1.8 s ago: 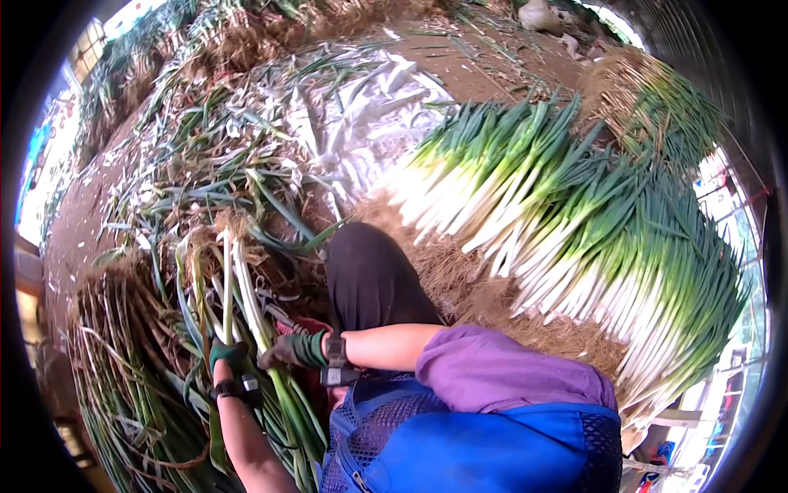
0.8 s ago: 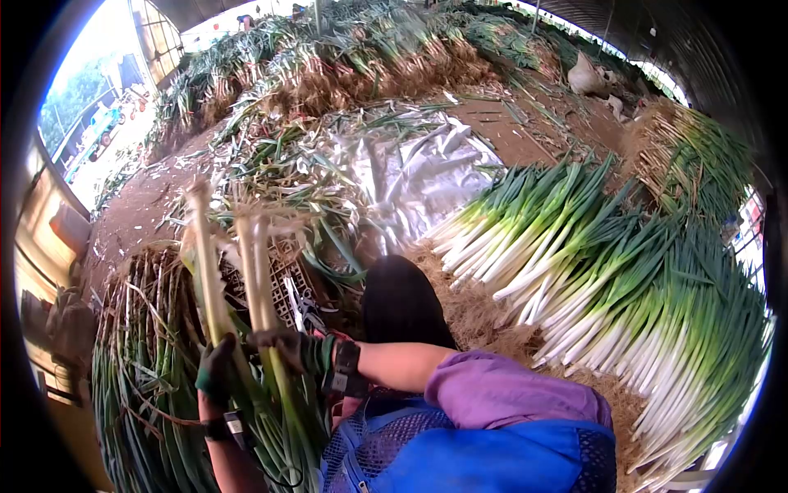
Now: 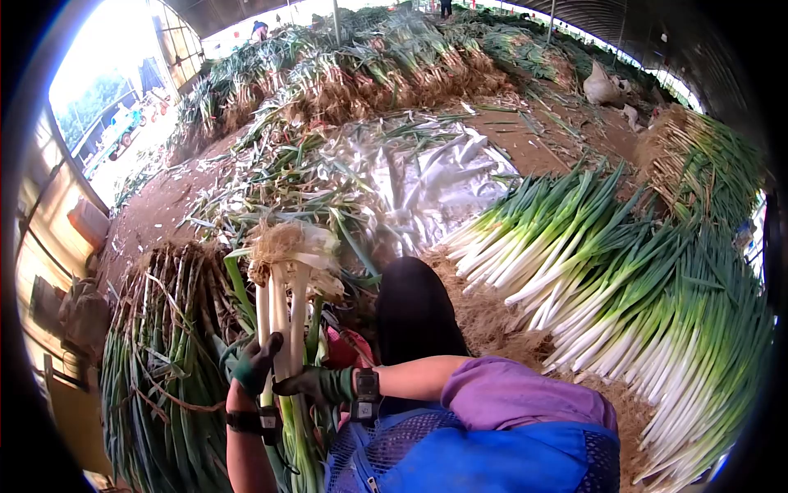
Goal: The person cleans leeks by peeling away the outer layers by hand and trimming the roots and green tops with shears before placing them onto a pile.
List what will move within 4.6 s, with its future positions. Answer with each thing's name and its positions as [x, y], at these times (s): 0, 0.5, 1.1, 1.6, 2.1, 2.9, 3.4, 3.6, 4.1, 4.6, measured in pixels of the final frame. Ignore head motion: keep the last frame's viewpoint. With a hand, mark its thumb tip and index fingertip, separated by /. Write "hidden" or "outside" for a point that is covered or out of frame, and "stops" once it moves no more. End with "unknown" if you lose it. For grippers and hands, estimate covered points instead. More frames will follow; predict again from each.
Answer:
bunch of peeled white leeks: [283, 345] [267, 324] [269, 363] [260, 359] [290, 330] [191, 352] [192, 343] [201, 356] [242, 356] [260, 335]
left hand: [278, 335]/[279, 332] [292, 330]/[271, 303] [289, 382]/[288, 359] [278, 375]/[279, 355] [308, 363]/[297, 329] [205, 347]/[205, 339] [198, 333]/[202, 320] [201, 329]/[205, 318] [219, 304]/[226, 308] [247, 321]/[251, 319]
right hand: [275, 386]/[274, 393] [260, 381]/[255, 369] [289, 240]/[281, 229] [306, 287]/[289, 277] [327, 189]/[341, 191] [492, 359]/[494, 352] [279, 213]/[262, 203] [236, 352]/[222, 348] [262, 370]/[255, 365] [262, 340]/[258, 341]

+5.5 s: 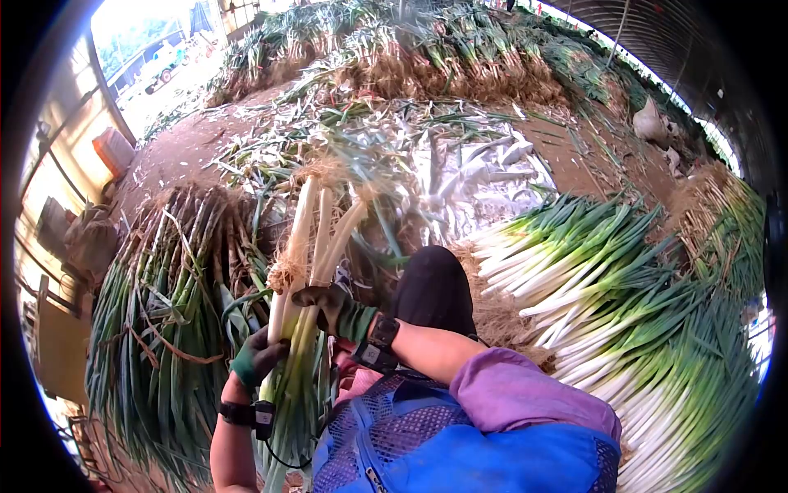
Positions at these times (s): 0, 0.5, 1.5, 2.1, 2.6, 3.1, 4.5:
bunch of peeled white leeks: [302, 302] [290, 312] [296, 318] [294, 323] [292, 331] [288, 305] [274, 332]
left hand: [285, 345]/[290, 332] [274, 322]/[277, 311] [280, 339]/[285, 327] [273, 339]/[280, 332] [244, 340]/[249, 336] [259, 312]/[267, 300] [267, 296]/[272, 271]
right hand: [302, 311]/[296, 303] [311, 315]/[292, 312] [303, 325]/[307, 319] [312, 309]/[309, 318] [333, 281]/[332, 281] [299, 290]/[290, 283] [262, 322]/[260, 309]

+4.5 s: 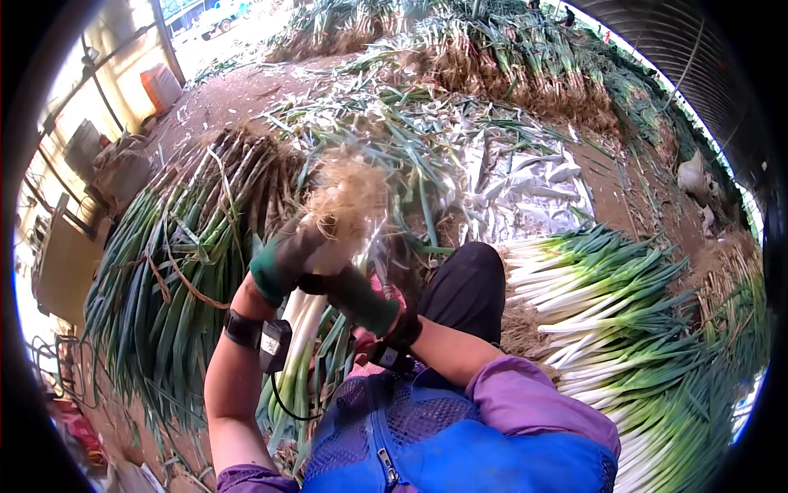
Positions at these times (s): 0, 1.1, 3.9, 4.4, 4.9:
bunch of peeled white leeks: [314, 290] [266, 299] hidden [72, 366] [180, 282]
left hand: [316, 252]/[328, 227] [286, 300]/[282, 285] unknown
right hand: [304, 278]/[302, 264] [464, 145]/[456, 149] unknown

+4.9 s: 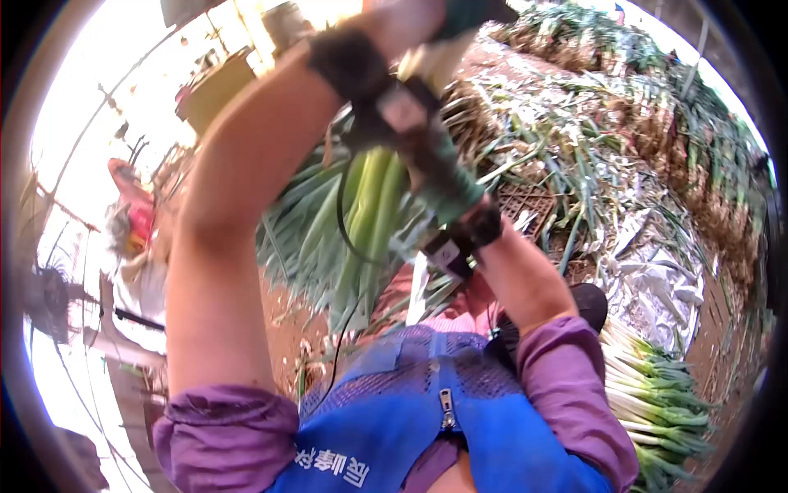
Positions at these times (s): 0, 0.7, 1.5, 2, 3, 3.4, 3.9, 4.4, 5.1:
bunch of peeled white leeks: [394, 136] [530, 223] [606, 302] [611, 482] hidden hidden hidden hidden hidden
bunch of unpeeled muddy leeks: hidden hidden hidden hidden hidden hidden [409, 136] [392, 127] [390, 127]
left hand: [524, 29]/outside [510, 255]/[517, 241] [592, 274]/[625, 269] [572, 277]/[591, 256] [510, 262]/[503, 264] [461, 303]/[464, 293] [391, 125]/[382, 109] [361, 100]/[349, 96] [364, 105]/[377, 98]
right hand: [386, 128]/[388, 102] [520, 243]/[521, 236] [598, 341]/[610, 328] [611, 467]/[600, 480] [623, 353]/[626, 349] [463, 288]/[452, 282] [530, 144]/[524, 146] [418, 131]/[417, 134] [420, 140]/[412, 136]

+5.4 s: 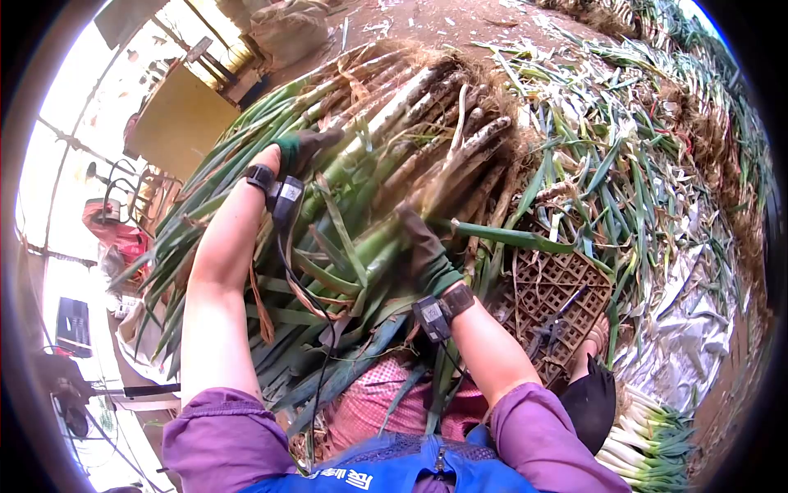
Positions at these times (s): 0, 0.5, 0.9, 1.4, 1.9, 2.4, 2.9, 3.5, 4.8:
dark metal shears-like tool with hose: [549, 332] [549, 332] [549, 332] [544, 330] [516, 353] [301, 377] [300, 367] [292, 354] [678, 416]
bunch of unpeeled muddy leeks: [363, 191] [393, 250] [402, 267] [389, 289] [370, 275] stops
single thin leek: hidden hidden hidden hidden hidden hidden [420, 352] [588, 365] outside
left hand: [320, 161]/[340, 134] [372, 228]/[396, 205] [406, 204]/[378, 188] [418, 328]/[405, 276] [517, 448]/[522, 437] [357, 443]/[358, 417] [352, 435]/[357, 421] [334, 425]/[338, 427] [638, 492]/[648, 486]
right hand: [401, 235]/[397, 209] [451, 274]/[430, 269] [454, 334]/[467, 309] [500, 416]/[522, 401] [474, 488]/[475, 473] [419, 298]/[457, 235] [403, 366]/[410, 358] unknown

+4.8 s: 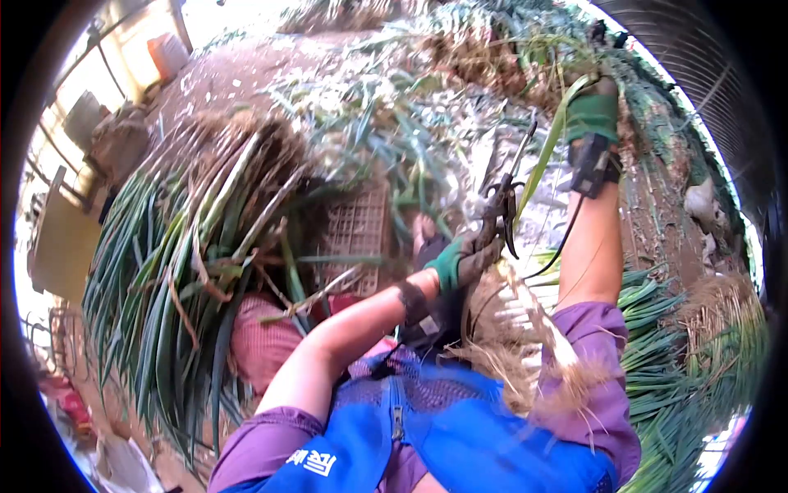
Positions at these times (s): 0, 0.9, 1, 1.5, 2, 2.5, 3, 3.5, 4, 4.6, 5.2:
dark metal shears-like tool with hose: [502, 203] [268, 166] [255, 177] [269, 207] [287, 158] [239, 151] [391, 235] [353, 296] [366, 286] [363, 313] [356, 301]
single thin leek: [507, 274] [304, 177] [293, 171] [310, 202] [359, 155] [357, 148] [174, 310] [325, 264] [324, 274] [328, 284] [330, 297]
left hand: [496, 249]/[503, 241] [284, 183]/[295, 193] [272, 192]/[287, 204] [289, 221]/[306, 234] [325, 219]/[316, 186] [319, 264]/[295, 196] [187, 378]/[163, 338] [322, 296]/[312, 280] [323, 303]/[309, 285] [332, 303]/[325, 294] [337, 332]/[326, 319]
right hand: [593, 61]/[578, 58] [627, 261]/[621, 265] [599, 272]/[597, 273] [364, 88]/[386, 59] [335, 253]/[345, 175] [301, 268]/[320, 194] [391, 269]/[396, 240] [361, 321]/[362, 286] [365, 310]/[374, 292] [369, 340]/[374, 311] [352, 314]/[357, 293]

